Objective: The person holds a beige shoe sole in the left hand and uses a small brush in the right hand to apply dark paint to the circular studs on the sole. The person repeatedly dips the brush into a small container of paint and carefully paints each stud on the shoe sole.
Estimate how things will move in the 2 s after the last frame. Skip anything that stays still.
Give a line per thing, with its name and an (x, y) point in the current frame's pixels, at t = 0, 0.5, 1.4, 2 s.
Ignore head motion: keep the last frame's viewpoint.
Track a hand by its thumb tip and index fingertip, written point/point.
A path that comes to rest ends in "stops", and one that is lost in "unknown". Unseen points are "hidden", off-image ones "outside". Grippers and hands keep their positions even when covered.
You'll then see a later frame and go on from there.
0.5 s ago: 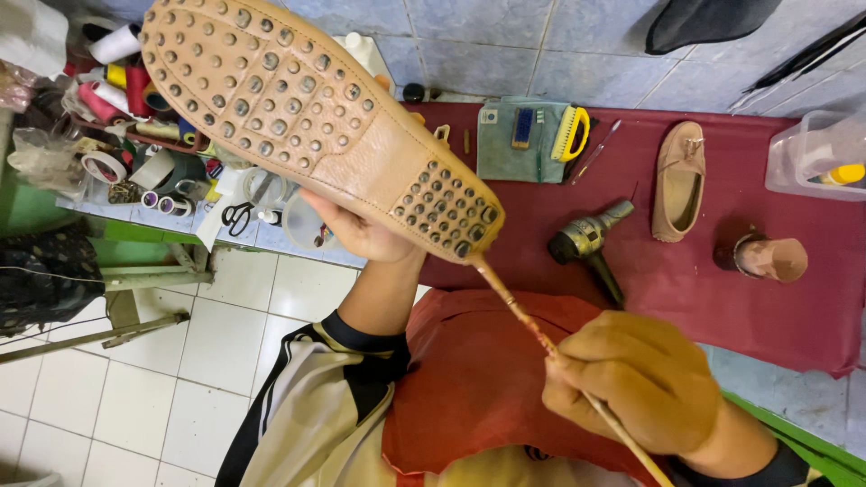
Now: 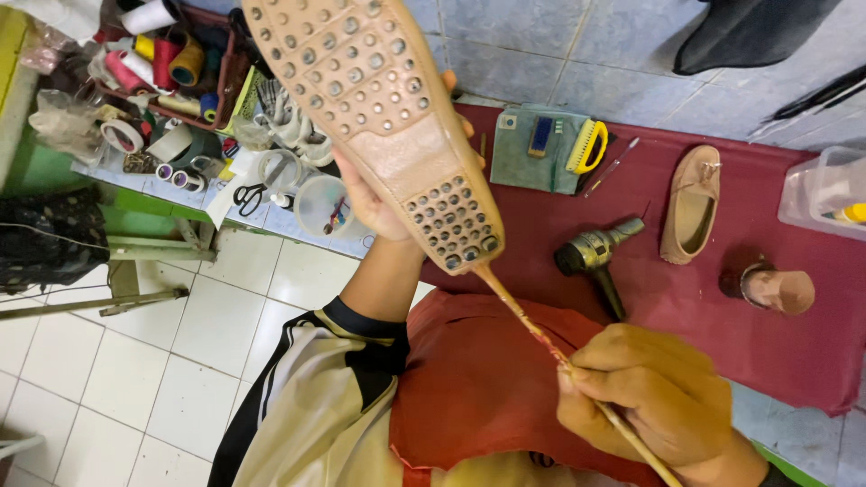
beige shoe with studded sole: (379, 122) (388, 126) (401, 123) (402, 113)
thin wooden paintbrush: (575, 373) (594, 361) (610, 350) (607, 360)
left hand: (333, 155)/(414, 77) (349, 177)/(434, 98) (367, 184)/(389, 120) (370, 171)/(446, 90)
right hand: (561, 382)/(584, 385) (575, 333)/(583, 352) (597, 317)/(596, 341) (598, 351)/(604, 367)

